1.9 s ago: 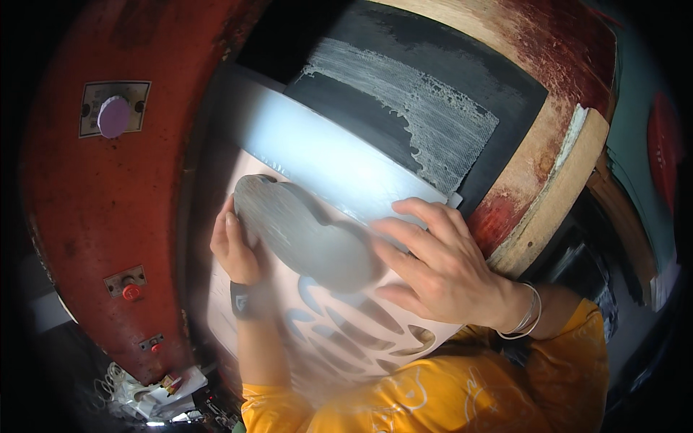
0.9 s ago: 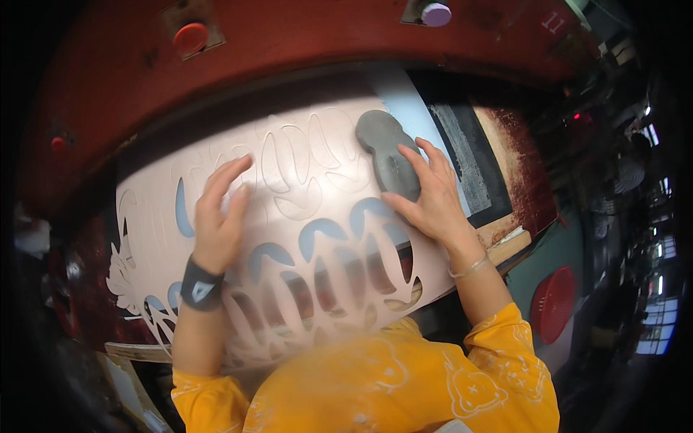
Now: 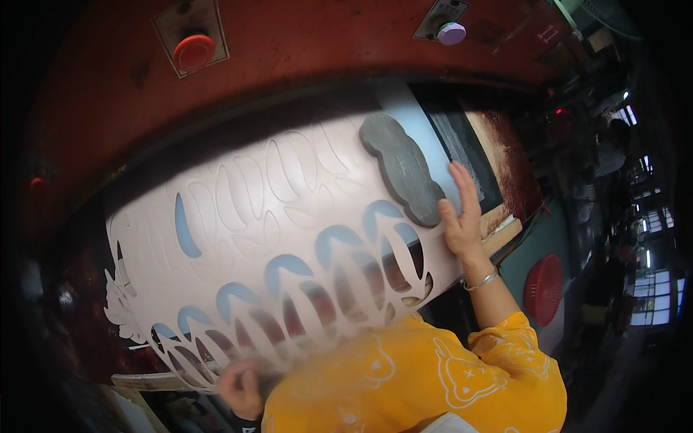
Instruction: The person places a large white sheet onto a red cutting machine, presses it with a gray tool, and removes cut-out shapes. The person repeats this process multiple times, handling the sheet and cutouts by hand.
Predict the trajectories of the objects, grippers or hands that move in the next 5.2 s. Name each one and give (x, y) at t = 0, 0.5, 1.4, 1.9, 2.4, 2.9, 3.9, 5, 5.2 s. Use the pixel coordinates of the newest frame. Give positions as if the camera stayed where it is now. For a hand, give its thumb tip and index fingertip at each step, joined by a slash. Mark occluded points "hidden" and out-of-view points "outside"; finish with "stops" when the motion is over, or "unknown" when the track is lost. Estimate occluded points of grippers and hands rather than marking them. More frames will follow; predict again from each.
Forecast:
gray sole-shaped cutting die: (403, 168) (403, 168) hidden hidden (400, 171) (481, 171) (485, 185) stops
large white perforated sheet: (276, 238) (286, 261) (295, 271) (291, 270) (293, 245) (287, 220) (328, 236) (310, 225) (298, 221)
bunch of white cut-out pieces: hidden hidden hidden hidden hidden hidden hidden (350, 245) (417, 200)
worn red sliding press table with mats: (504, 184) (501, 201) (482, 206) (476, 202) (507, 197) (512, 191) stops
left hand: (247, 364)/(253, 362) (281, 343)/(272, 341) (272, 332)/(263, 333) (267, 325)/(259, 328) (263, 337)/(256, 342) (214, 313)/(207, 300) (232, 338)/(207, 317) (355, 250)/(353, 226) (423, 214)/(414, 187)
right hand: (434, 201)/(446, 167) (464, 196)/(469, 171) (457, 238)/(455, 232) (455, 253)/(452, 242) (415, 210)/(421, 170) (480, 193)/(484, 171) (462, 249)/(461, 230) (438, 226)/(436, 236) (440, 221)/(430, 225)

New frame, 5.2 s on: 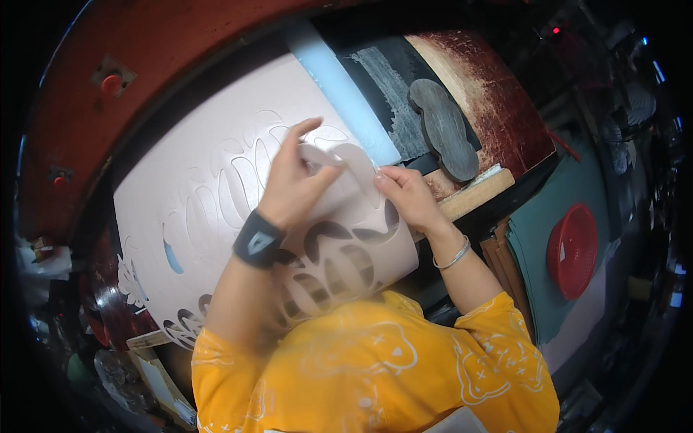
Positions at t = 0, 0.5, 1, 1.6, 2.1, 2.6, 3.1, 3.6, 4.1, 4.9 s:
large white perforated sheet: (247, 195) (251, 197) (261, 199) (235, 192) (233, 200) (242, 207) (236, 209) (241, 203) (233, 192) (229, 214)
bunch of white cut-out pieces: (316, 158) (276, 169) (239, 152) (274, 144) (288, 201) (191, 198) (292, 149) (196, 154) (231, 125) (194, 160)
left hand: (324, 172)/(313, 144) (309, 198)/(298, 158) (232, 147)/(242, 142) (271, 130)/(271, 129) (296, 200)/(292, 164) (194, 171)/(201, 169) (279, 151)/(287, 123) (207, 154)/(201, 149) (240, 117)/(237, 125) (199, 156)/(210, 158)
right hand: (374, 178)/(367, 184) (362, 193)/(354, 199) (363, 197)/(352, 190) (343, 134)/(331, 131) (331, 204)/(330, 192) (339, 199)/(340, 186) (298, 150)/(297, 138) (293, 100)/(301, 77) (288, 74)/(287, 90) (285, 142)/(301, 111)

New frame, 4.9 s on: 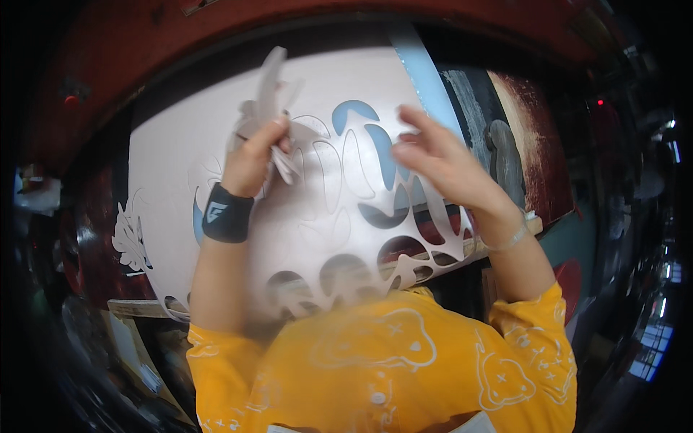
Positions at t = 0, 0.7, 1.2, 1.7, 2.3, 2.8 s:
large white perforated sheet: (298, 195) (278, 193) (293, 211) (275, 208) (262, 209) (251, 216)
bunch of white cut-out pieces: (271, 121) (352, 127) (243, 141) (320, 221) (319, 246) (125, 237)
left hand: (281, 119)/(289, 126) (351, 138)/(331, 126) (267, 133)/(260, 112) (332, 234)/(318, 214) (312, 234)/(303, 228) (116, 228)/(102, 220)
right hand: (399, 142)/(405, 113) (367, 150)/(352, 129) (377, 193)/(385, 161) (357, 227)/(343, 198) (365, 215)/(358, 199) (371, 212)/(365, 206)

